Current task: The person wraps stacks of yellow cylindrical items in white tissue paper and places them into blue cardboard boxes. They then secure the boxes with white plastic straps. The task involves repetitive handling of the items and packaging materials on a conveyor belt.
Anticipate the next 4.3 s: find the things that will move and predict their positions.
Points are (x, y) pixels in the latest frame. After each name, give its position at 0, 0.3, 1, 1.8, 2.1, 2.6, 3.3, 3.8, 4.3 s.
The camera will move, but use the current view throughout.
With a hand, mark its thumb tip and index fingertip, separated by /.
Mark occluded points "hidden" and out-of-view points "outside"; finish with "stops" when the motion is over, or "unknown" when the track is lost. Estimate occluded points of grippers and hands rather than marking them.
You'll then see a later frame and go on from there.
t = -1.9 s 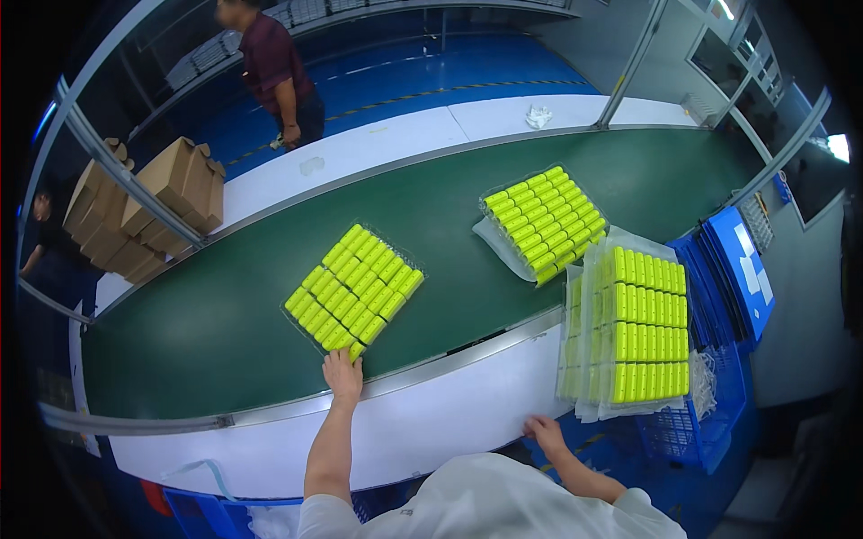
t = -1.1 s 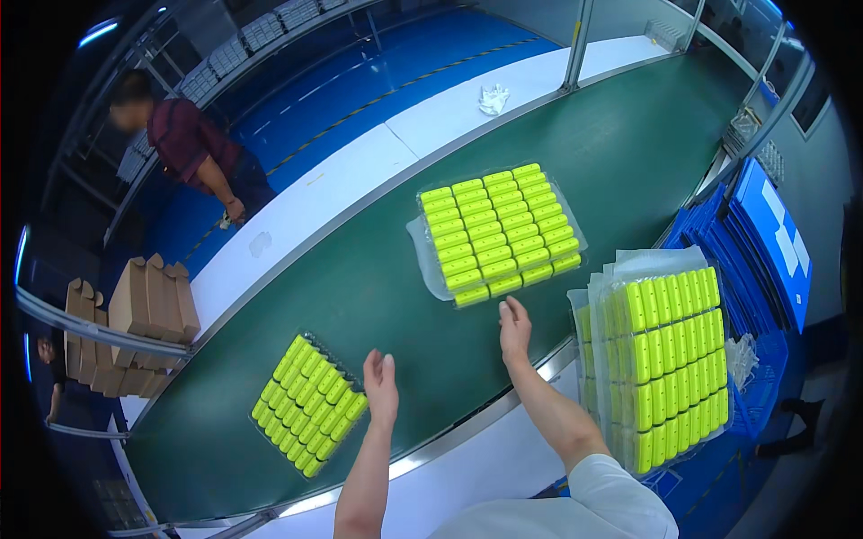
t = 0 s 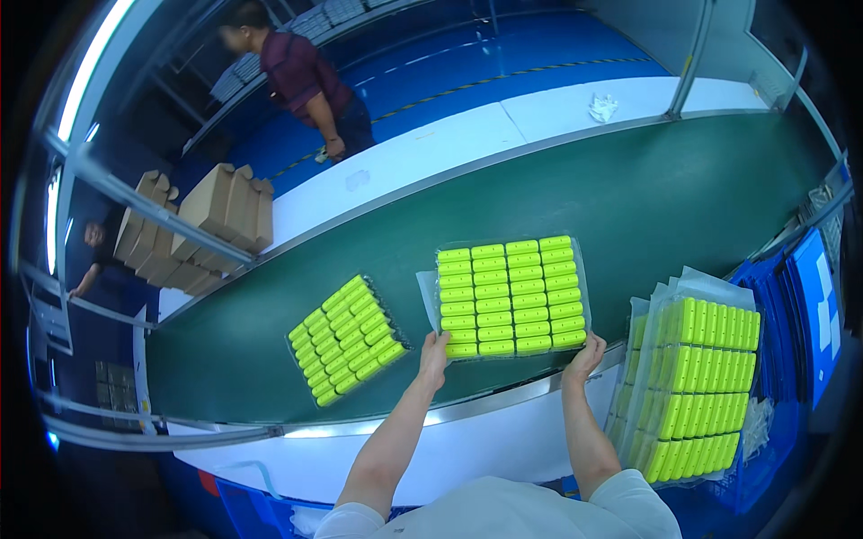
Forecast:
short stack of yellow cylinder trays: (511, 298) (496, 336) (460, 413) (417, 465) (450, 463) stops
white tissue sheet: hidden hidden hidden (396, 536) outside (414, 525) (473, 489) (459, 446) (463, 421)
left hand: (446, 332)/(442, 329) (445, 381)/(441, 377) (424, 467)/(421, 455) outside outside outside (432, 524)/(430, 509) (395, 474)/(358, 460) (397, 479)/(390, 472)
right hand: (592, 336)/(588, 333) (585, 355)/(582, 352) (551, 418)/(550, 413) (443, 517)/(440, 511) outside (385, 526)/(390, 526) (483, 489)/(484, 485) (512, 421)/(513, 423) (517, 398)/(519, 403)

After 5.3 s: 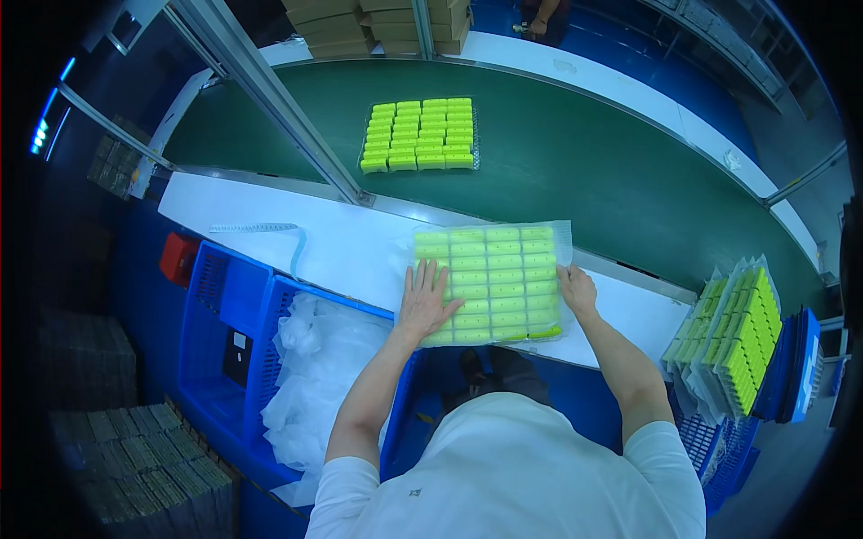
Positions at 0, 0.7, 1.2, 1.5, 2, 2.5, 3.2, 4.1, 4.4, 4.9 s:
clear tray of yellow cylinders: (419, 135) (421, 130) (468, 151) (472, 152) (474, 143) (496, 241) (489, 290) (473, 240) (468, 249) (468, 249)
short stack of yellow cylinder trays: (488, 284) (488, 284) (488, 284) (488, 284) (488, 284) (488, 284) (487, 299) (461, 253) hidden hidden
white tissue sheet: (491, 283) (481, 306) (481, 306) (481, 306) (481, 306) (481, 306) hidden hidden hidden hidden
left hand: (461, 299)/(445, 265) (432, 252)/(409, 220) (409, 198)/(405, 202) (413, 202)/(413, 207) (402, 189)/(403, 194) (401, 274)/(402, 271) (400, 320)/(401, 315) (373, 253)/(386, 259) (341, 257)/(342, 262) (581, 331)/(571, 327)
right hand: (559, 268)/(568, 282) (472, 179)/(473, 175) (537, 196)/(541, 194) (538, 199)/(542, 196) (553, 195)/(559, 194) (578, 296)/(585, 296) (573, 342)/(582, 324) (519, 282)/(507, 282) (530, 338)/(527, 335) (688, 415)/(679, 410)

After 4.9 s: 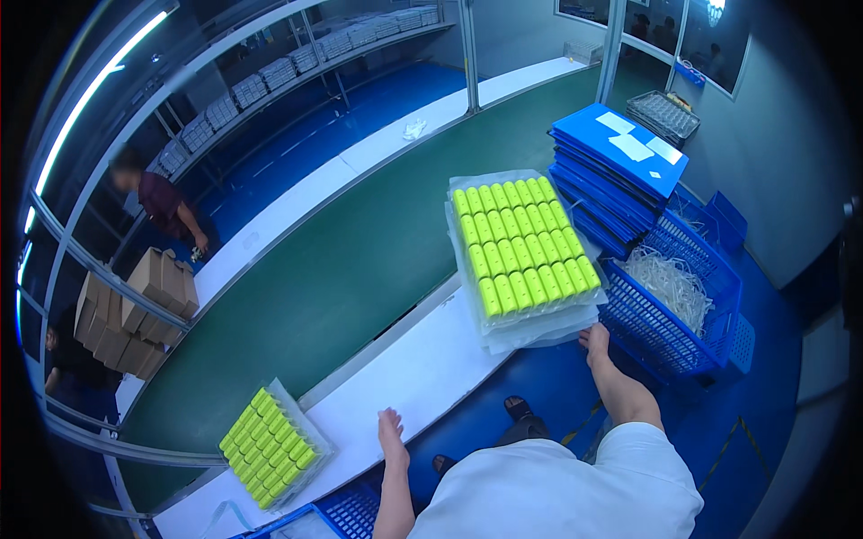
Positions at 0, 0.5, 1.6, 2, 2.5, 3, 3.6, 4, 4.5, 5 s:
tall stack of yellow cylinder trays: (523, 252) (473, 279) (407, 373) (425, 353) (441, 343) (433, 350) (422, 355) (437, 349) stops
left hand: (380, 413)/(389, 410) (444, 322)/(457, 330) (334, 373)/(347, 378) (312, 355)/(307, 363) (393, 334)/(363, 317) unknown
right hand: (589, 317)/(580, 322) (545, 294)/(526, 300) (464, 314)/(456, 314) (489, 333)/(480, 314) (490, 344)/(480, 331) (479, 349)/(471, 340) (477, 341)/(470, 339) (526, 359)/(522, 366) (532, 427)/(533, 423) (412, 507)/(417, 503)

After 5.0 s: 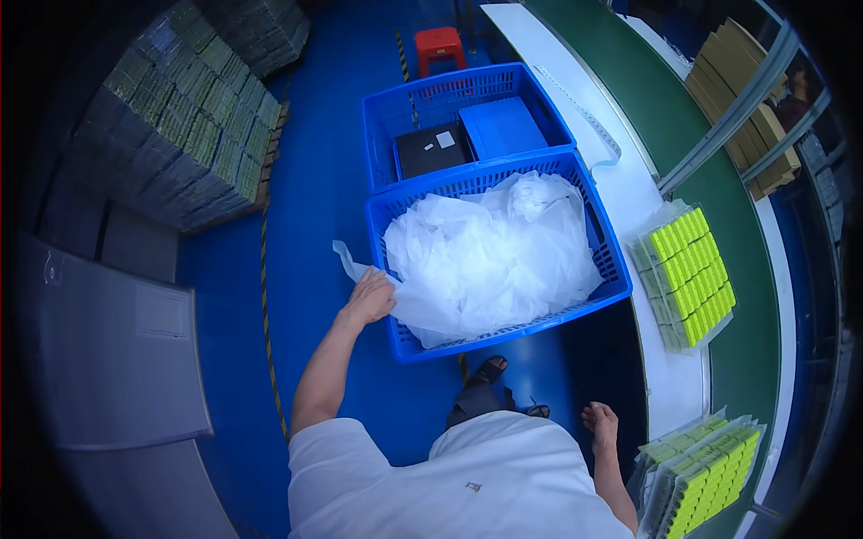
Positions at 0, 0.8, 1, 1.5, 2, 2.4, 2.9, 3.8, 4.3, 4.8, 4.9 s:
white tissue sheet: (384, 283) (632, 366) (661, 417) (642, 525) outside (686, 485) (696, 475) (692, 459) (693, 444) stops
left hand: (399, 298)/(389, 287) (605, 383)/(607, 339) (653, 435)/(669, 386) (637, 523)/(640, 528) outside (679, 466)/(683, 472) (703, 500)/(720, 487) (673, 503)/(700, 488) (673, 501)/(701, 485) (686, 526)/(719, 518) outside/(722, 535)
right hand: (594, 405)/(589, 404) (643, 408)/(639, 396) (655, 454)/(657, 440) (681, 538)/(685, 527) outside (712, 509)/(712, 504) (720, 495)/(716, 496) (737, 499)/(738, 498) unknown

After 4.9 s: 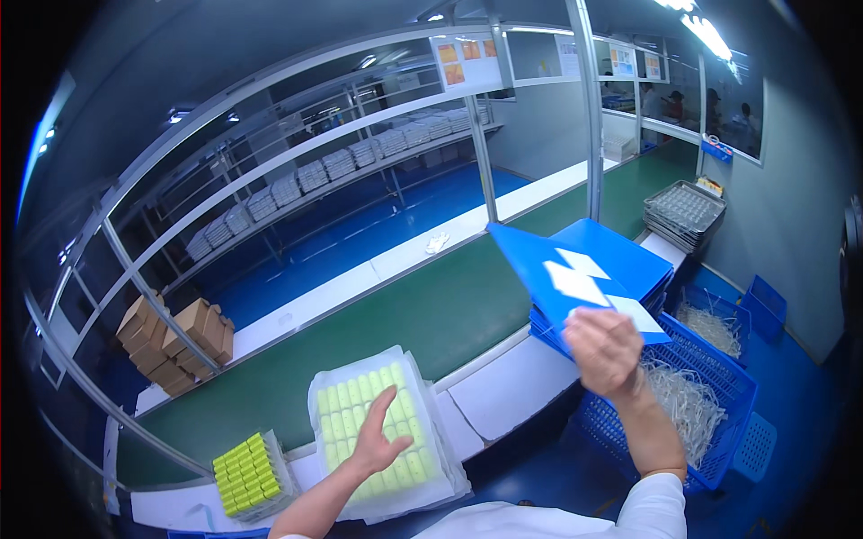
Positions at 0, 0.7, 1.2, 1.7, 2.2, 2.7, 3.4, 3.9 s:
tall stack of yellow cylinder trays: (379, 437) (379, 437) (379, 437) (379, 437) (379, 437) (403, 444) (382, 449) (382, 449)
blue board with white labels: (573, 284) (410, 372) (366, 433) (364, 428) (362, 430) (382, 427) (359, 431) (359, 431)
left hand: (410, 434)/(395, 392) (367, 392)/(365, 378) (343, 439)/(327, 426) (347, 428)/(334, 414) (338, 424)/(332, 414) (366, 489)/(381, 490) (397, 515)/(397, 519) (521, 478)/(512, 480)
right hand: (576, 345)/(572, 335) (489, 379)/(490, 350) (440, 438)/(448, 415) (442, 436)/(450, 422) (440, 435)/(451, 424) (457, 447)/(446, 457) (527, 468)/(525, 468) (642, 425)/(645, 423)

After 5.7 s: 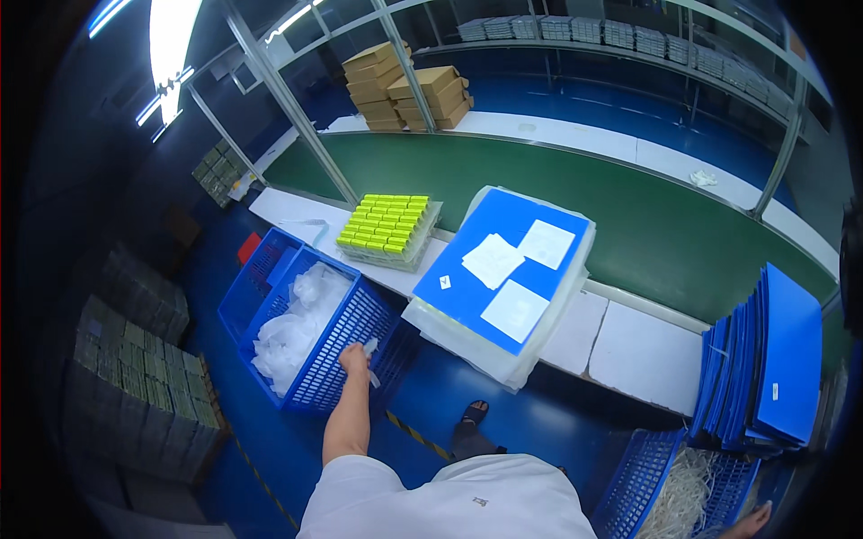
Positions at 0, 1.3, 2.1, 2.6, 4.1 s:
short white plastic strap: (369, 361) (391, 224) hidden hidden (370, 213)
long white plastic strap: hidden (643, 509) (508, 505) outside (500, 270)
left hand: (355, 347)/(359, 349) (378, 228)/(381, 221) (505, 425)/(501, 427) (400, 341)/(398, 351) (449, 248)/(441, 257)

